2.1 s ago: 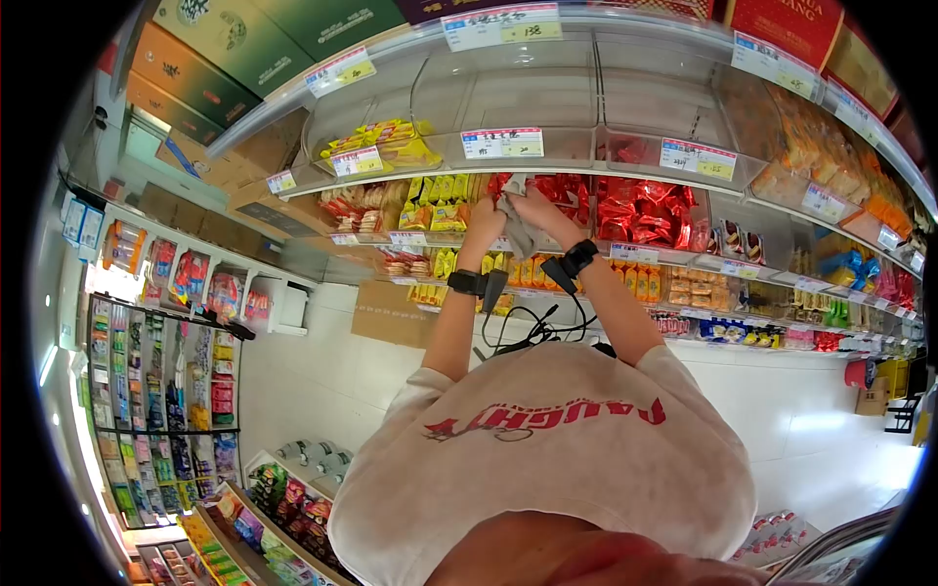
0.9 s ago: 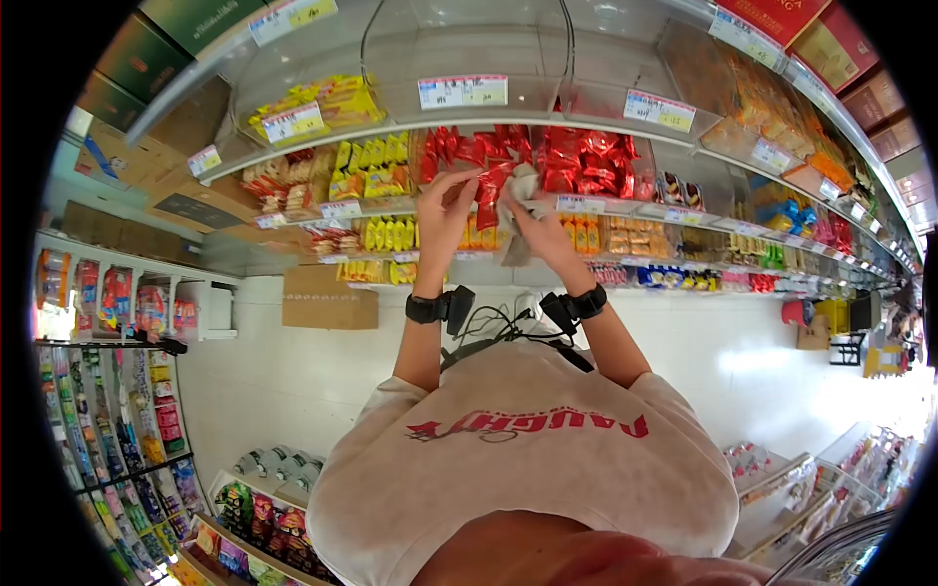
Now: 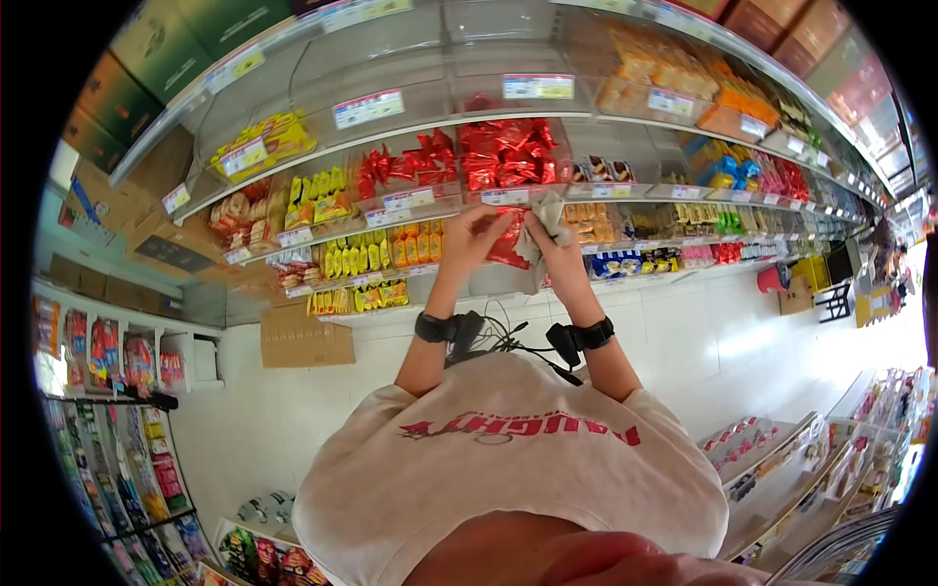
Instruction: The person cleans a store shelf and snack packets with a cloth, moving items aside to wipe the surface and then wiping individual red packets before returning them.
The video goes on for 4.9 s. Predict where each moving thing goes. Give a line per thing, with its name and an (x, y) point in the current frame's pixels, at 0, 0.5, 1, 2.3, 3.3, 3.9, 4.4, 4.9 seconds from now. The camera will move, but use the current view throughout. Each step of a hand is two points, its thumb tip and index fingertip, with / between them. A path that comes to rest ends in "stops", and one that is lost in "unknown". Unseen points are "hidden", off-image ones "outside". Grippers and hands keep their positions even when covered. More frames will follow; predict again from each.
grey cleaning cloth: (545, 234) (649, 247) (654, 277) (567, 264) (484, 231) (544, 231) (586, 265) (632, 263)
red snack packet: (509, 237) (625, 234) (630, 275) (529, 260) (447, 218) (508, 210) (563, 235) (601, 264)
left hand: (508, 217)/(503, 215) (619, 251)/(619, 224) (631, 274)/(630, 262) (535, 234)/(530, 234) (446, 216)/(428, 206) (517, 206)/(501, 190) (569, 234)/(562, 223) (604, 271)/(590, 251)
right hand: (538, 217)/(531, 217) (638, 240)/(635, 240) (658, 264)/(639, 258) (557, 259)/(548, 249) (482, 238)/(478, 214) (529, 233)/(529, 219) (580, 258)/(573, 250) (621, 262)/(615, 262)

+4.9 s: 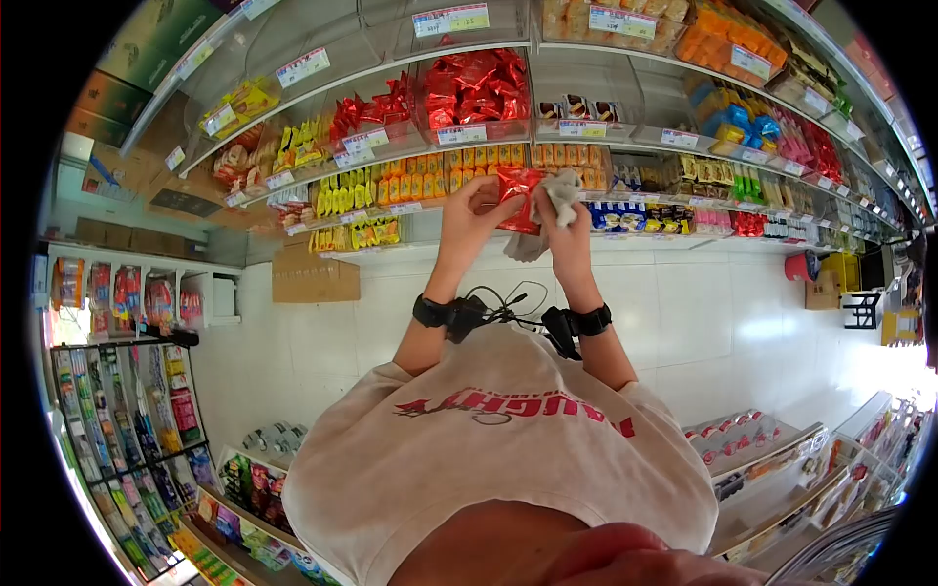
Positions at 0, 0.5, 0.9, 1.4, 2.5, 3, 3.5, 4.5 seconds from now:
grey cleaning cloth: (558, 199) (542, 203) (477, 176) (414, 171) (447, 116) (428, 98) (404, 92) (345, 112)
red snack packet: (517, 198) (506, 190) (434, 181) (374, 183) (447, 85) hidden hidden hidden
left hand: (518, 205)/(506, 183) (507, 200)/(498, 179) (426, 182)/(428, 171) (354, 170)/(358, 183) (439, 106)/(443, 90) (411, 107)/(415, 84) (353, 110)/(358, 100) (344, 94)/(353, 90)
right hand: (541, 196)/(540, 197) (522, 198)/(517, 184) (458, 171)/(458, 165) (400, 174)/(401, 169) (455, 129)/(447, 92) (440, 109)/(436, 78) (401, 88)/(403, 77) (347, 124)/(340, 109)

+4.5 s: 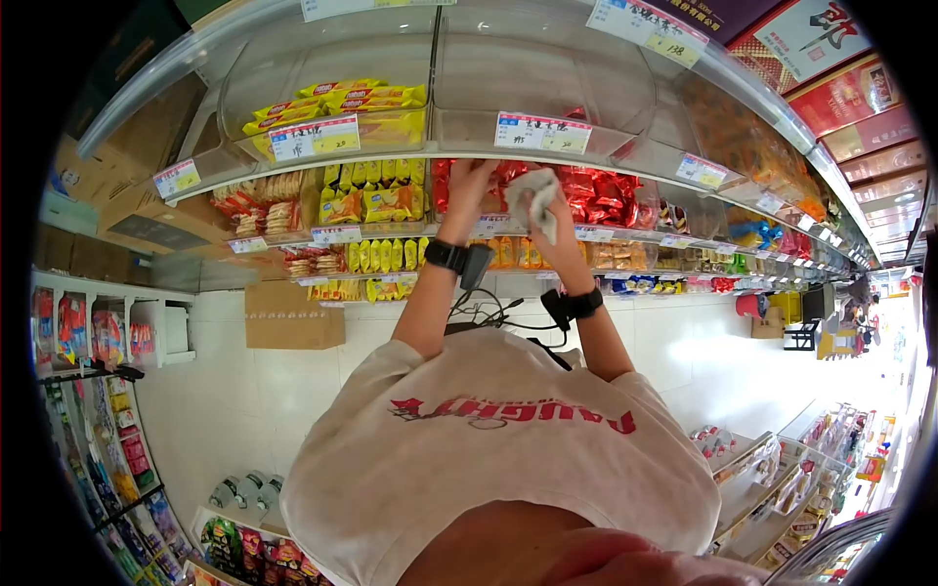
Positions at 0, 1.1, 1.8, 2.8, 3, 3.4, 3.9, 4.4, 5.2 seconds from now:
grey cleaning cloth: (533, 201) (664, 266) (689, 319) (619, 335) (624, 306) (638, 331) (698, 342) (717, 355) (727, 356)
red snack packet: hidden (632, 242) (681, 295) (608, 321) (588, 290) (603, 308) (671, 332) (704, 348) (719, 341)
left hand: (496, 156)/(499, 151) (632, 240)/(625, 234) (682, 296)/(675, 293) (588, 322)/(613, 308) (570, 301)/(573, 290) (597, 310)/(597, 296) (665, 334)/(666, 311) (702, 352)/(704, 328) (717, 345)/(717, 327)
right hand: (530, 217)/(529, 195) (646, 268)/(645, 263) (681, 317)/(675, 311) (628, 296)/(611, 287) (616, 295)/(611, 284) (621, 323)/(630, 316) (686, 341)/(693, 338) (720, 356)/(712, 345) (734, 345)/(727, 339)

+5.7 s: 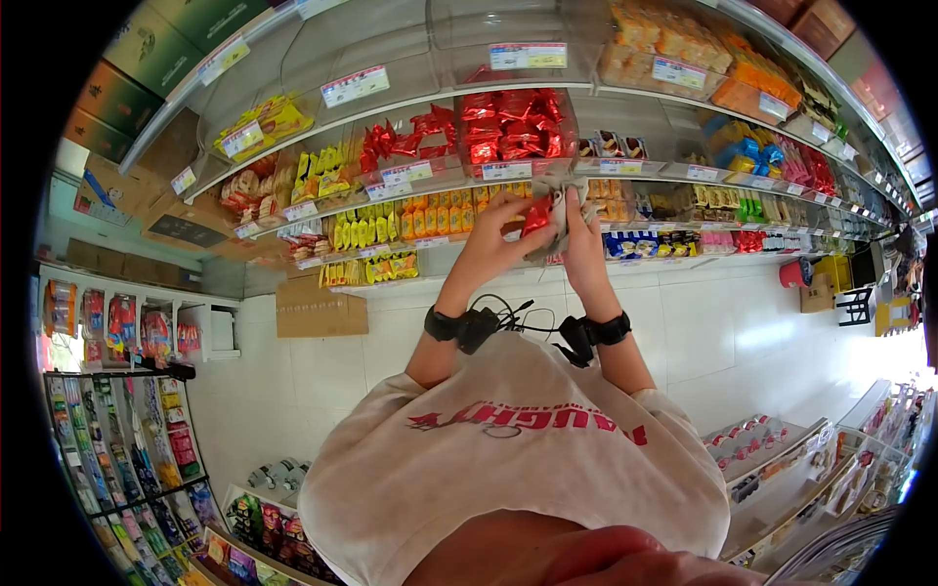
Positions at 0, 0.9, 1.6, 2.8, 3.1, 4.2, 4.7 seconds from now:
grey cleaning cloth: (563, 209) (533, 215) (592, 250) (505, 194) (471, 208) (577, 128) (532, 134)
red snack packet: (536, 218) (515, 198) (564, 228) (472, 191) (443, 210) (518, 125) hidden
left hand: (546, 230)/(541, 206) (509, 188)/(518, 192) (570, 222)/(571, 203) (473, 194)/(474, 179) (440, 200)/(442, 190) (517, 126)/(514, 128) (527, 109)/(525, 103)
right hand: (574, 191)/(553, 192) (536, 214)/(534, 179) (587, 231)/(586, 227) (507, 183)/(503, 165) (466, 192)/(461, 175) (563, 139)/(578, 109) (538, 144)/(538, 110)

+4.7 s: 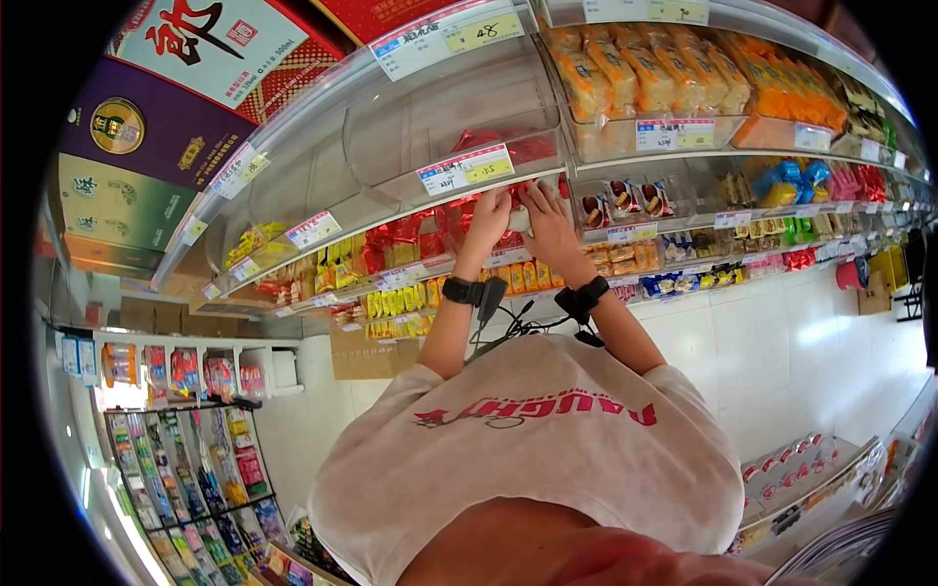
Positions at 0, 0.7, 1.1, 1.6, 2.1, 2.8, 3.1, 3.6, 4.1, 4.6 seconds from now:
grey cleaning cloth: (520, 220) (531, 222) (502, 308) (497, 316) (535, 329) (617, 337) (580, 326) (473, 310) (380, 254) (402, 233)
left hand: (509, 193)/(509, 181) (475, 252)/(485, 245) (453, 293)/(460, 277) (470, 299)/(471, 301) (509, 308)/(505, 311) (547, 304)/(553, 298) (537, 291)/(568, 316) (452, 309)/(469, 294) (369, 251)/(369, 237) (378, 244)/(362, 222)
right hand: (529, 228)/(523, 190) (523, 228)/(525, 202) (512, 287)/(517, 275) (569, 298)/(524, 282) (577, 328)/(575, 302) (645, 321)/(655, 309) (564, 357)/(564, 341) (485, 292)/(495, 269) (377, 249)/(384, 238) (376, 216)/(387, 206)

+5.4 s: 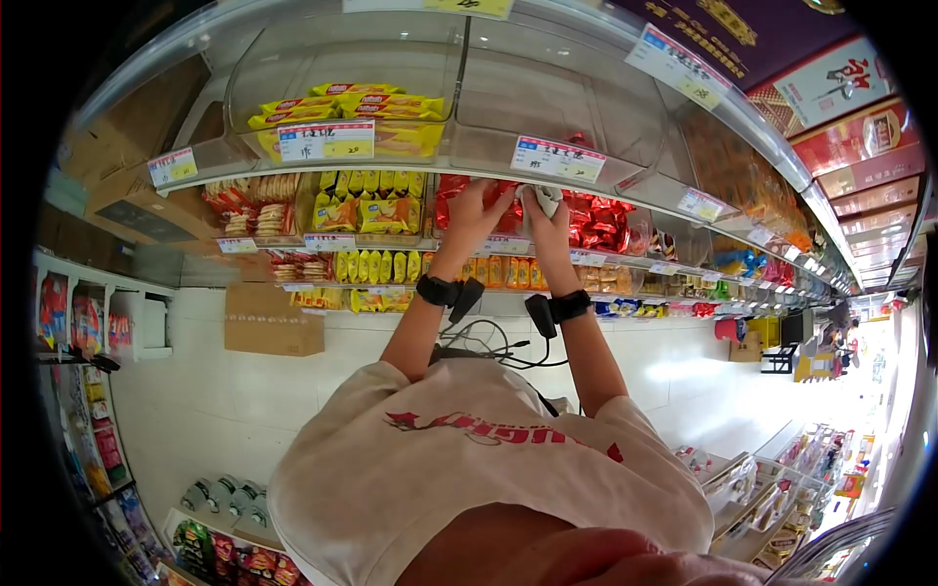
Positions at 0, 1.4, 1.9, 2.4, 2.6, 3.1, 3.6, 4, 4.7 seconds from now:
grey cleaning cloth: (542, 199) (696, 341) (678, 334) (642, 329) (632, 332) (641, 348) (700, 385) (715, 401) (679, 372)
red snack packet: (500, 195) (677, 339) (658, 337) (609, 325) (600, 320) (618, 343) (681, 384) (701, 385) (651, 339)
left hand: (516, 194)/(502, 177) (678, 341)/(682, 319) (668, 350)/(662, 330) (603, 331)/(596, 313) (583, 328)/(576, 321) (622, 339)/(622, 340) (691, 381)/(682, 376) (699, 382)/(693, 373) (645, 345)/(640, 338)
right hand: (528, 192)/(529, 188) (693, 339)/(689, 328) (686, 330)/(669, 314) (623, 327)/(621, 318) (616, 327)/(620, 314) (635, 348)/(640, 328) (694, 384)/(687, 380) (720, 392)/(710, 391) (676, 366)/(667, 355)

